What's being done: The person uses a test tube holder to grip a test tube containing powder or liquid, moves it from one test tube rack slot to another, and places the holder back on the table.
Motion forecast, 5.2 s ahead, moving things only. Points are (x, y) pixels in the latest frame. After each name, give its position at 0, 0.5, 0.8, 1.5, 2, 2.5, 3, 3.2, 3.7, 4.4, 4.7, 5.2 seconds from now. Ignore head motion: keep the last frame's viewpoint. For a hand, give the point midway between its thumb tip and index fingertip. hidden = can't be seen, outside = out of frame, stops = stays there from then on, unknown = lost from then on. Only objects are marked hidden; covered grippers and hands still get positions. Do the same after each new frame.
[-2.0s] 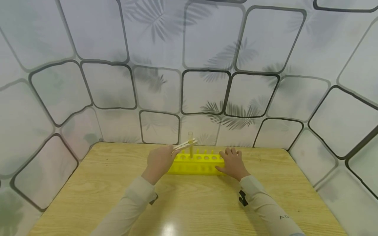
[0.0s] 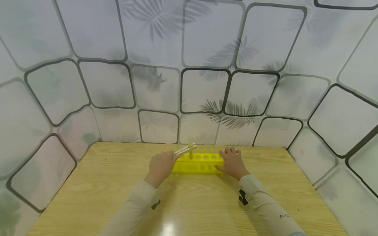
wooden test tube holder clamp: (183, 151) (183, 152) (183, 152) (184, 155) (184, 157) stops
small glass test tube: (191, 151) (190, 151) (190, 152) (191, 156) (191, 158) stops
left hand: (175, 159) (175, 159) (175, 160) (177, 163) (177, 163) (177, 164) stops

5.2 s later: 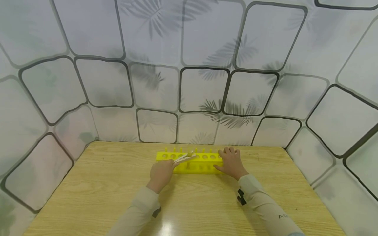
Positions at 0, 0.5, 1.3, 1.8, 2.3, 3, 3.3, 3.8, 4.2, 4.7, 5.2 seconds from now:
wooden test tube holder clamp: (182, 159) (182, 157) (182, 156) (182, 154) (182, 152) (181, 149) (181, 148) (179, 147) (175, 145) (167, 144) (160, 145)
left hand: (174, 167) (175, 165) (174, 163) (174, 161) (173, 160) (172, 158) (172, 157) (171, 155) (166, 156) (159, 157) (152, 156)

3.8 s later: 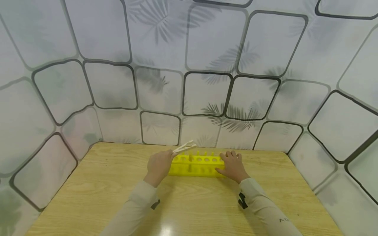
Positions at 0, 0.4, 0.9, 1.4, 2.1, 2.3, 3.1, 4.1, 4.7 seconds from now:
wooden test tube holder clamp: (181, 149) (178, 147) (170, 146) (164, 146) (157, 147) (154, 148) (143, 156) (135, 166) (133, 173)
left hand: (174, 157) (169, 158) (162, 158) (155, 158) (151, 153) (149, 154) (139, 161) (129, 174) (126, 181)

